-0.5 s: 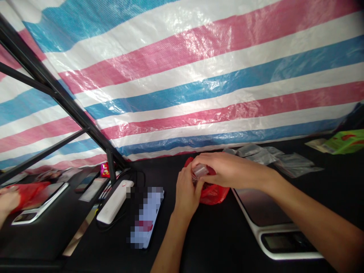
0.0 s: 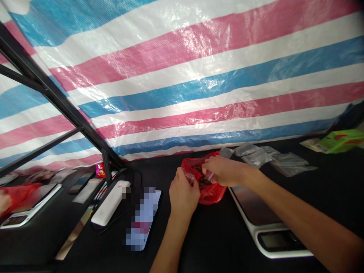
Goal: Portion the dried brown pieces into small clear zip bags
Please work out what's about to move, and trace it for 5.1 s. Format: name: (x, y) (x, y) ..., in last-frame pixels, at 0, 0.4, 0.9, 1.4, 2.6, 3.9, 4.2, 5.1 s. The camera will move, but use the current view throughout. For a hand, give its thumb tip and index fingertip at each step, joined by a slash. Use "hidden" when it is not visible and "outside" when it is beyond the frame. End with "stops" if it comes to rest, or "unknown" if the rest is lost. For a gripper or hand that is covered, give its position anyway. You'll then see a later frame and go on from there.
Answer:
red plastic bag of dried brown pieces: (207, 184) (203, 184) (202, 169) (204, 174) (209, 180) stops
small clear zip bag: (190, 179) (180, 175) (173, 175) (183, 175) (180, 176) (172, 173) (176, 173) (192, 177)
small clear plastic scoop cup: (209, 175) (215, 175) hidden hidden (204, 174) (204, 167) (210, 163) (196, 173)
left hand: (192, 177)/(188, 174) (179, 178)/(180, 172) (174, 171)/(175, 168) (186, 175)/(183, 172) (184, 169)/(184, 171) (177, 166)/(174, 166) (183, 165)/(175, 162) (204, 173)/(194, 167)
right hand: (215, 178)/(209, 179) (218, 179)/(214, 177) (218, 161)/(209, 151) (213, 166)/(207, 166) (204, 174)/(203, 172) (202, 173)/(199, 171) (210, 165)/(205, 165) (203, 174)/(193, 181)

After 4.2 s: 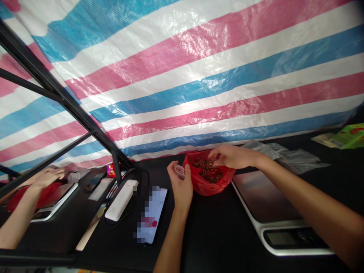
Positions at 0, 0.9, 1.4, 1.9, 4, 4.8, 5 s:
small clear zip bag: (180, 172) (195, 176) (191, 175) (204, 183) (194, 177) (197, 178) (197, 180)
small clear plastic scoop cup: (213, 162) (198, 171) (196, 163) (215, 172) (206, 165) (200, 172) (201, 173)
left hand: (186, 165)/(178, 162) (207, 172)/(197, 167) (198, 167)/(192, 169) (209, 182)/(201, 178) (200, 177)/(194, 168) (204, 176)/(198, 168) (204, 176)/(200, 170)
right hand: (213, 164)/(208, 164) (205, 172)/(196, 180) (206, 162)/(189, 164) (223, 173)/(213, 177) (211, 167)/(206, 167) (207, 175)/(195, 176) (209, 174)/(200, 183)

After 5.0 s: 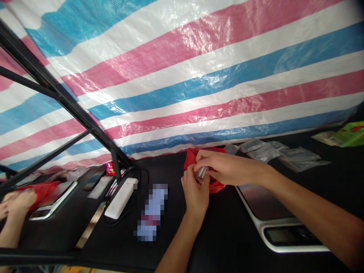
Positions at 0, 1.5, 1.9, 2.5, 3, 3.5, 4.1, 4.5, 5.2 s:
small clear zip bag: (198, 177) (196, 176) (192, 175) (191, 176) (190, 176) (190, 176) (190, 174) (199, 177) (197, 176)
small clear plastic scoop cup: (202, 171) hidden (211, 168) (212, 177) (210, 176) (209, 174) (209, 166) (202, 170) (199, 165)
left hand: (205, 174)/(201, 168) (200, 175)/(193, 166) (196, 176)/(190, 164) unknown
right hand: (210, 172)/(201, 181) (215, 166)/(208, 168) (218, 169)/(212, 170) (221, 180)/(216, 181) (218, 178)/(211, 178) (216, 176)/(211, 175) (217, 170)/(214, 170) (212, 172)/(204, 175) (207, 166)/(196, 168)

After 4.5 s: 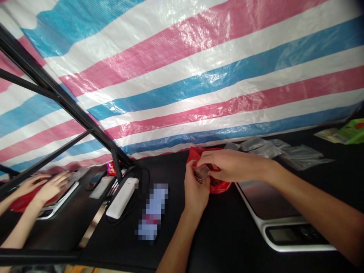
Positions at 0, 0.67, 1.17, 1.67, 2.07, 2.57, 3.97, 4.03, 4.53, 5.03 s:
small clear zip bag: (200, 176) (197, 175) (196, 175) (207, 169) (210, 173) (205, 169) (203, 167) (203, 167) (201, 162) (205, 160)
small clear plastic scoop cup: (203, 170) (200, 165) (210, 163) (216, 165) (221, 166) (217, 168) (213, 175) (213, 175) (213, 175) hidden
left hand: (207, 174)/(198, 160) (207, 169)/(198, 160) (203, 170)/(195, 160) (208, 171)/(210, 154) (208, 177)/(209, 155) (205, 173)/(207, 155) (205, 169)/(202, 151) (206, 168)/(201, 150) (208, 161)/(202, 162) (214, 166)/(201, 154)
right hand: (212, 171)/(205, 175) (207, 165)/(196, 167) (217, 163)/(208, 165) unknown

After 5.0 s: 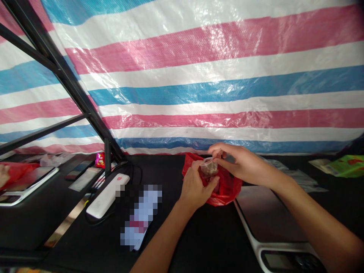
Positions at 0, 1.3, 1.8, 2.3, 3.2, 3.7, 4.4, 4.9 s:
red plastic bag of dried brown pieces: (221, 186) (208, 171) (210, 170) (212, 171) (221, 181) stops
small clear zip bag: (209, 169) (261, 204) (261, 204) (261, 204) (209, 169) (201, 170) stops
left hand: (215, 177)/(204, 162) (219, 191)/(219, 192) (223, 190)/(218, 186) (217, 182)/(215, 184) (216, 171)/(213, 163) (203, 172)/(197, 165) (201, 171)/(198, 172) (198, 172)/(198, 170)

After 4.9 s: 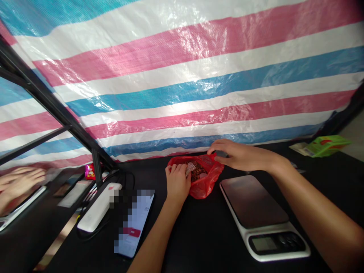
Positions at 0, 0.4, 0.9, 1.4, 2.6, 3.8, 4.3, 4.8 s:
small clear zip bag: (190, 169) (190, 170) (187, 168) (193, 174) (249, 196) (250, 194) (213, 176) (191, 167)
left hand: (189, 171)/(189, 169) (189, 171)/(189, 170) (191, 166)/(189, 166) (204, 176)/(195, 165) (203, 175)/(205, 175) (201, 177)/(206, 178) (221, 186)/(218, 174) (189, 172)/(190, 165)
right hand: (214, 159)/(208, 158) (215, 159)/(209, 160) (211, 161)/(206, 163) (200, 171)/(197, 172) (234, 166)/(239, 168) (236, 178)/(243, 182) (223, 171)/(223, 172) (228, 170)/(218, 168)

